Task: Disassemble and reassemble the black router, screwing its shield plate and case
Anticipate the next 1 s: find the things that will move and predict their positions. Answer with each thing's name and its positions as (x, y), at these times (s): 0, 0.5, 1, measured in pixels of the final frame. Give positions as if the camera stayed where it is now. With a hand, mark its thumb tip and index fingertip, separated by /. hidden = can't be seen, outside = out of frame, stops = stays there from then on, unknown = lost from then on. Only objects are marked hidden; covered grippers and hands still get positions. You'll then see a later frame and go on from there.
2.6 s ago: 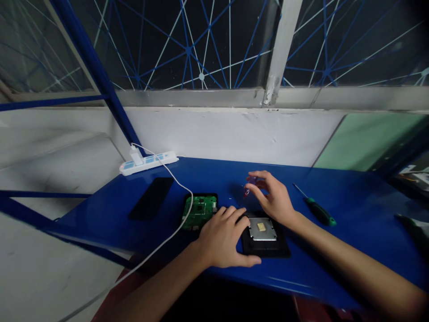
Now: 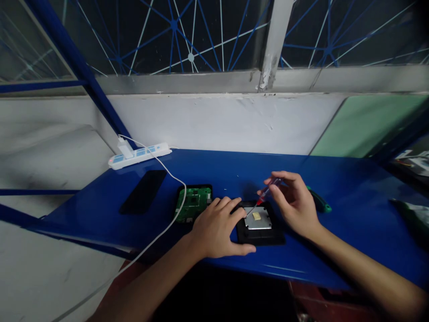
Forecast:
small screwdriver with clear and red handle: (263, 196) (251, 199) (248, 197)
right hand: (271, 189)/(272, 176) (257, 200)/(250, 186) (253, 194)/(246, 175)

